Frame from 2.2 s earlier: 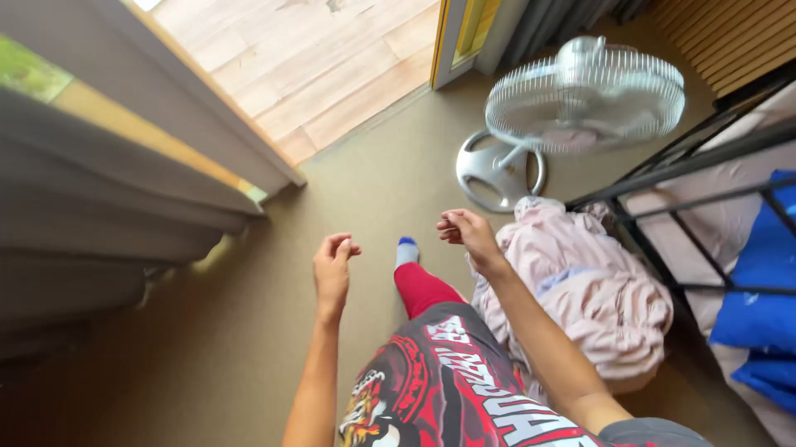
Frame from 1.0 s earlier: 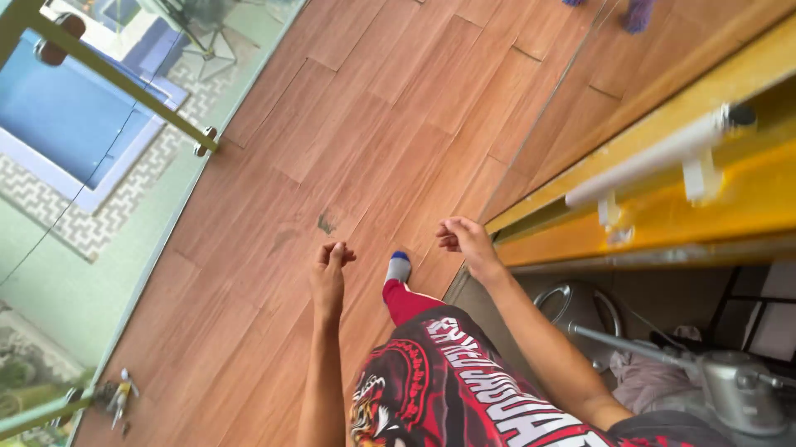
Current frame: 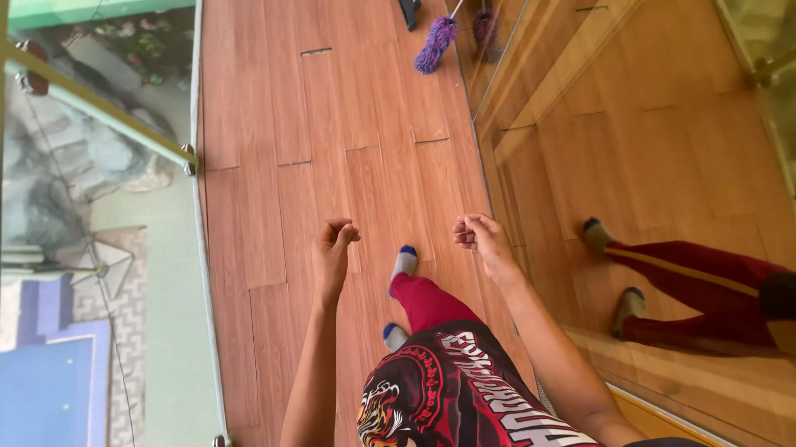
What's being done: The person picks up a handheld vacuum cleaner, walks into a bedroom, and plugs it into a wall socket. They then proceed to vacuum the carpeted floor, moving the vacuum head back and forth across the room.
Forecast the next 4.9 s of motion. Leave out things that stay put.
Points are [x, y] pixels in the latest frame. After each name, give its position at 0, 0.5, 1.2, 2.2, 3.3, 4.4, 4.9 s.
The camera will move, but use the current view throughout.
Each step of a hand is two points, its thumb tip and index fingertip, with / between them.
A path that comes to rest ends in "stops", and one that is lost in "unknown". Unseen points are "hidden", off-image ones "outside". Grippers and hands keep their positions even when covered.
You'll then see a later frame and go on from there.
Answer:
dark gray stick vacuum cleaner: [409, 11] [409, 11] [409, 11] outside outside [292, 241] outside
gray power cord: hidden hidden outside outside outside [334, 234] outside
left hand: [348, 225]/[352, 223] [321, 78]/[327, 78] outside outside outside [338, 238]/[357, 235] outside
right hand: [468, 219]/[461, 219] [415, 46]/[411, 49] outside outside outside [207, 337]/[247, 298] outside

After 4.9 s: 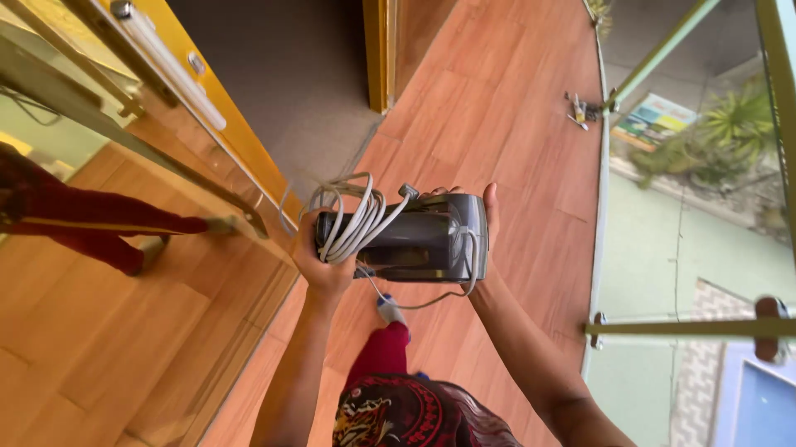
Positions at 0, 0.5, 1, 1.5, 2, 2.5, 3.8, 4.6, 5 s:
dark gray stick vacuum cleaner: [417, 240] [361, 163] [354, 105] outside outside outside outside outside outside
gray power cord: [354, 223] [319, 148] [319, 102] outside outside outside outside outside outside
left hand: [352, 219]/[337, 219] [317, 151]/[307, 146] [321, 102]/[306, 99] outside outside outside outside outside outside
right hand: [497, 184]/[457, 204] [433, 129]/[412, 152] [409, 73]/[398, 96] outside outside outside outside outside outside

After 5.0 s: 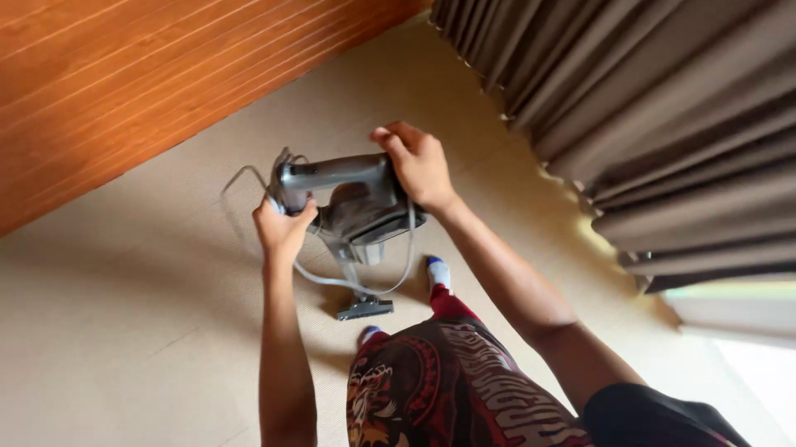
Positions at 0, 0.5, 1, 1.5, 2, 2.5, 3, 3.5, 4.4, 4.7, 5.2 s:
dark gray stick vacuum cleaner: [358, 209] [454, 260] [617, 325] outside outside outside outside outside stops
gray power cord: [276, 189] [401, 227] [691, 321] outside outside outside outside outside outside outside outside
left hand: [317, 203]/[294, 193] [429, 259]/[409, 245] [734, 385]/[669, 343] outside outside outside outside outside outside outside outside
right hand: [376, 131]/[370, 137] [553, 292]/[518, 280] outside/[774, 407] outside outside outside outside outside outside outside outside

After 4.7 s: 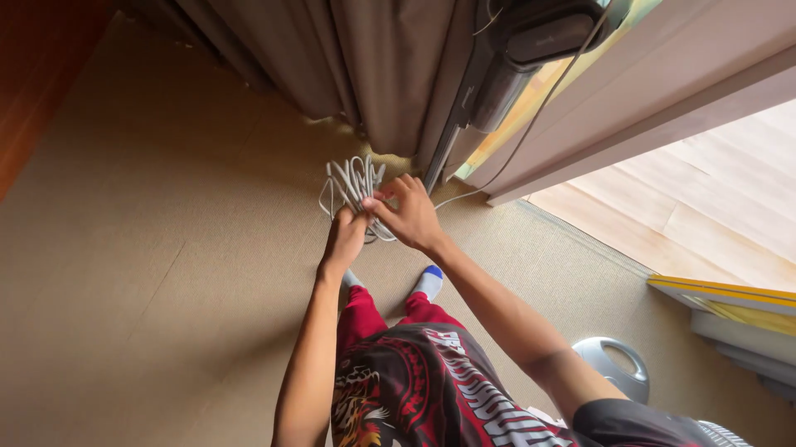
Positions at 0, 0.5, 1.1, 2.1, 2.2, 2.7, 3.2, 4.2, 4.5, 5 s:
gray power cord: [354, 190] [343, 226] [163, 347] [57, 350] outside [53, 418] [65, 420] outside outside outside
left hand: [374, 208]/[381, 212] [320, 248]/[326, 225] [162, 342]/[78, 319] [56, 363]/[34, 375] [22, 369]/[33, 382] [41, 416]/[64, 414] [60, 423]/[68, 425] outside outside outside
right hand: [365, 205]/[385, 200] [345, 189]/[349, 193] [164, 312]/[192, 318] [279, 182]/[286, 179] [256, 208]/[262, 184] [142, 310]/[128, 324] [130, 392]/[107, 386] [120, 196]/[108, 180] [4, 217]/outside outside

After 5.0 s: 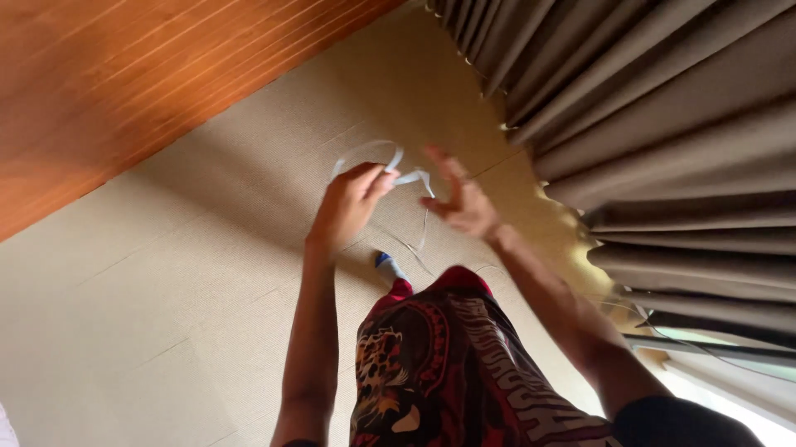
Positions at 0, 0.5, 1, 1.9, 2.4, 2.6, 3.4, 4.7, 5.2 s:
gray power cord: [388, 168] [366, 128] [402, 89] [421, 92] [422, 100] [425, 102] [422, 192] stops
left hand: [395, 174]/[394, 180] [420, 116]/[392, 131] [421, 86]/[415, 97] outside outside outside [399, 93]/[399, 95] [698, 418]/[696, 413] outside
right hand: [417, 197]/[417, 147] [440, 90]/[421, 103] [395, 52]/[390, 67] outside outside outside [445, 78]/[445, 90] outside outside

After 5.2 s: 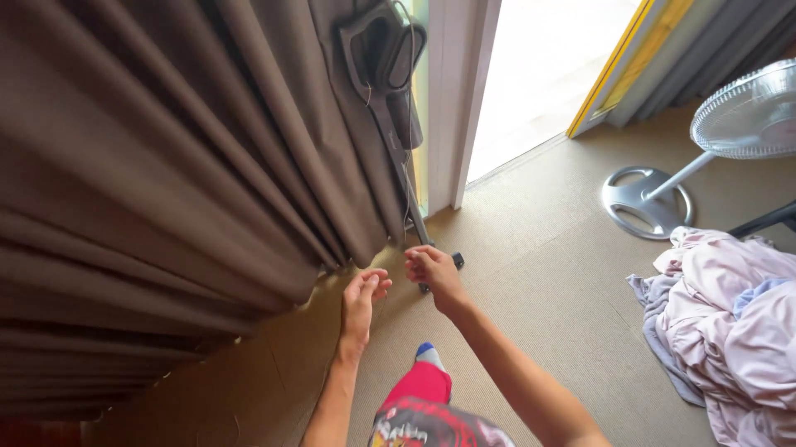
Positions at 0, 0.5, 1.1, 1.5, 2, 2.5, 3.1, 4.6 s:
dark gray stick vacuum cleaner: [388, 72] [388, 72] [366, 90] [481, 120] [543, 273] [530, 322] outside hidden
left hand: [374, 277]/[384, 274] [399, 159]/[404, 157] [415, 169]/[413, 169] [478, 199]/[470, 201] [517, 302]/[515, 279] [522, 374]/[520, 337] outside unknown
right hand: [413, 252]/[406, 251] [391, 97]/[394, 82] [339, 56]/[338, 43] [481, 89]/[465, 106] [620, 257]/[593, 254] [645, 298]/[631, 298] outside unknown

